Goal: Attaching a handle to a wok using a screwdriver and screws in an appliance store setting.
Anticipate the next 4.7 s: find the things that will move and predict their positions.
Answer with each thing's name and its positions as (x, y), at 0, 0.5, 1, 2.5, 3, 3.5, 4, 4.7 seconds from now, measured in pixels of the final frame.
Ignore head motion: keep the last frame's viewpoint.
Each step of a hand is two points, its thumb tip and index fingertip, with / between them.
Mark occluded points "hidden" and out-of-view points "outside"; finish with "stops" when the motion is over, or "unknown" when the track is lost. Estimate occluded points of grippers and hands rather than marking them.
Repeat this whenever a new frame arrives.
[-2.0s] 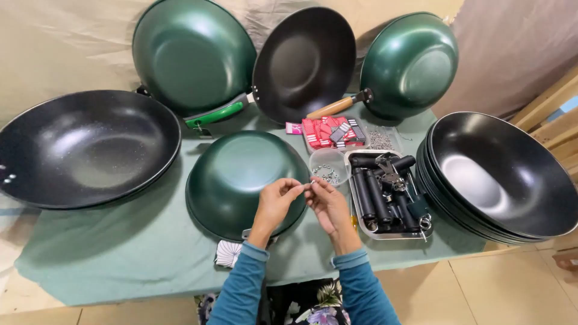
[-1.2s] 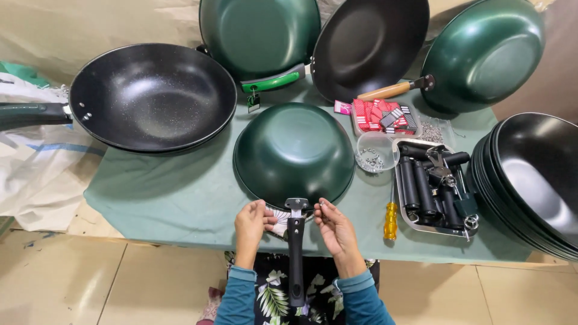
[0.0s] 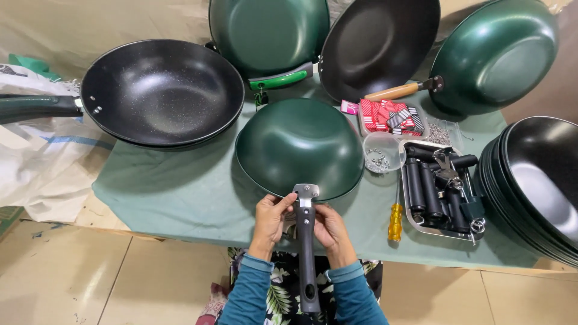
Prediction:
right hand: (309, 205)/(311, 200) (301, 208)/(298, 201) (300, 204)/(297, 201) (350, 225)/(348, 222) (350, 229)/(349, 228) (321, 212)/(320, 212) (313, 200)/(312, 201) (344, 222)/(332, 214)

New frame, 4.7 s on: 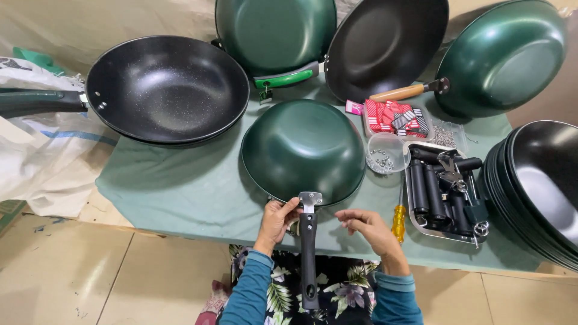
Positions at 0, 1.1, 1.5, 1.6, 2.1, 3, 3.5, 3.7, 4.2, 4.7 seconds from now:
right hand: (350, 225)/(338, 216) (300, 203)/(299, 204) (298, 203)/(299, 203) (297, 201)/(299, 201) (295, 203)/(307, 201) (293, 204)/(304, 203) (292, 207)/(300, 199) (296, 205)/(298, 202) (296, 206)/(299, 202) (309, 202)/(313, 207)

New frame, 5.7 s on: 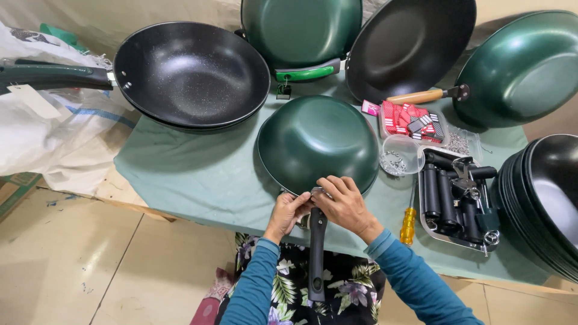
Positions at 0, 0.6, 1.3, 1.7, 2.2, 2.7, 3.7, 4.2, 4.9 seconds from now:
folded black and white patterned cloth: hidden hidden hidden hidden hidden hidden (302, 219) (303, 220) (388, 211)
left hand: (311, 193)/(313, 196) (309, 194)/(312, 198) (309, 194)/(313, 196) (310, 193)/(313, 197) (309, 193)/(312, 196) (310, 193)/(312, 196) (307, 189)/(307, 194) (305, 188)/(303, 194) (303, 188)/(302, 193)
right hand: (313, 196)/(318, 195) (310, 198)/(318, 193) (311, 195)/(317, 192) (312, 195)/(318, 194) (314, 194)/(317, 193) (313, 193)/(318, 196) (326, 209)/(338, 208) (311, 200)/(318, 210) (386, 205)/(401, 199)

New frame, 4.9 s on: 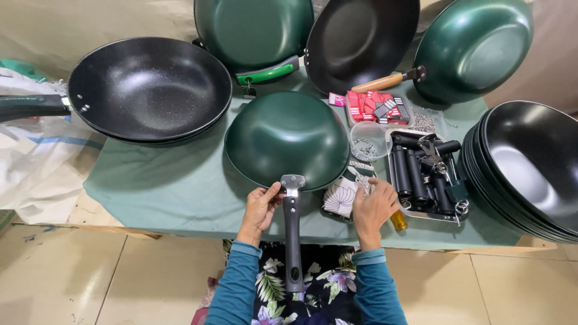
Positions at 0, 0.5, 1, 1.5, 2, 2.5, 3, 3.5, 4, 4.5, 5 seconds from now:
green wok with dark green and black handle: (287, 142) (283, 159) (285, 167) (289, 181) (277, 168) (286, 179) (295, 178) (287, 179) stops
yellow-handled screwdriver: (396, 215) (396, 215) (396, 215) (396, 215) (396, 215) (396, 215) (396, 215) (396, 215) (396, 215) (392, 214) (412, 245)
folded black and white patterned cloth: (346, 192) (366, 186) stops
left hand: (278, 184)/(277, 190) (256, 195)/(258, 205) (206, 216)/(217, 206) (208, 200)/(218, 188) (197, 178)/(202, 172) (207, 174)/(210, 166) (220, 177)/(231, 164) (354, 236)/(367, 242) (358, 241)/(358, 222) (367, 228)/(366, 209) (376, 222)/(378, 205)
right hand: (361, 190)/(373, 181) (346, 173)/(359, 150) (364, 150)/(365, 144) (351, 123)/(359, 121) (335, 127)/(340, 120) (337, 142)/(340, 137) (346, 139)/(347, 133) (400, 191)/(394, 185) (391, 237)/(400, 228) (378, 232)/(389, 227) (420, 267)/(414, 262)

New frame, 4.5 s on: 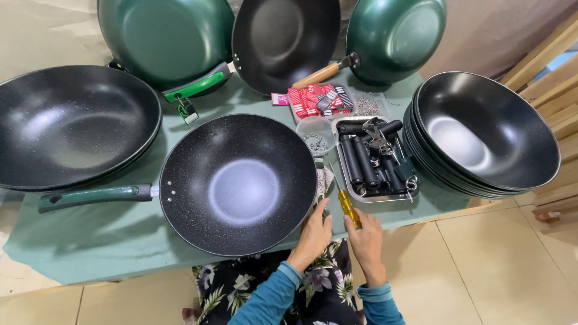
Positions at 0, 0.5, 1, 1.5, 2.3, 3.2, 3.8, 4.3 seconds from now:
green wok with dark green and black handle: (238, 185) (238, 185) (238, 185) (259, 183) (264, 185) stops
yellow-handled screwdriver: (344, 199) (367, 225) (286, 194) (194, 185) (178, 181) (179, 178) (177, 180) (181, 179)
left hand: (329, 216)/(327, 198) (338, 208)/(338, 191) (222, 279)/(235, 296) (168, 197)/(160, 185) (176, 188)/(176, 188) stops
right hand: (344, 217)/(354, 210) (387, 242)/(382, 238) (336, 206)/(336, 189) (254, 177)/(254, 164) (245, 179)/(243, 167) (247, 177)/(245, 165) (244, 178)/(243, 167) (254, 178)/(246, 160)

